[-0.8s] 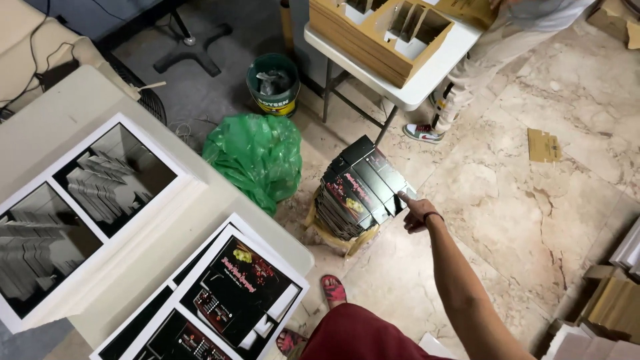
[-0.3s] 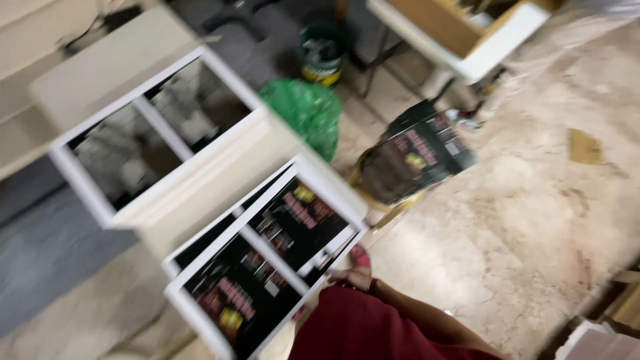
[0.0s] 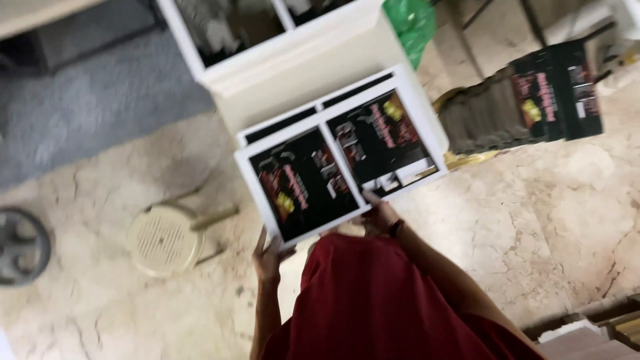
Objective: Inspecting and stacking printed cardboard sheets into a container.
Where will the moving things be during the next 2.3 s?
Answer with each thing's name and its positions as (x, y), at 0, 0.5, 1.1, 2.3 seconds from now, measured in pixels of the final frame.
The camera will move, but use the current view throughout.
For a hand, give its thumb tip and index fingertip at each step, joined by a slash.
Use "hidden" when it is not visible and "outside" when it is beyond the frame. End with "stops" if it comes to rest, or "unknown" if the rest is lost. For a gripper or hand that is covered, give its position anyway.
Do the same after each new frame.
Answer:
left hand: (278, 238)/(263, 231) (342, 204)/(307, 179) (322, 219)/(332, 181) (325, 215)/(345, 182)
right hand: (359, 190)/(359, 200) (352, 202)/(352, 206) (346, 207)/(343, 221) (329, 222)/(329, 229)

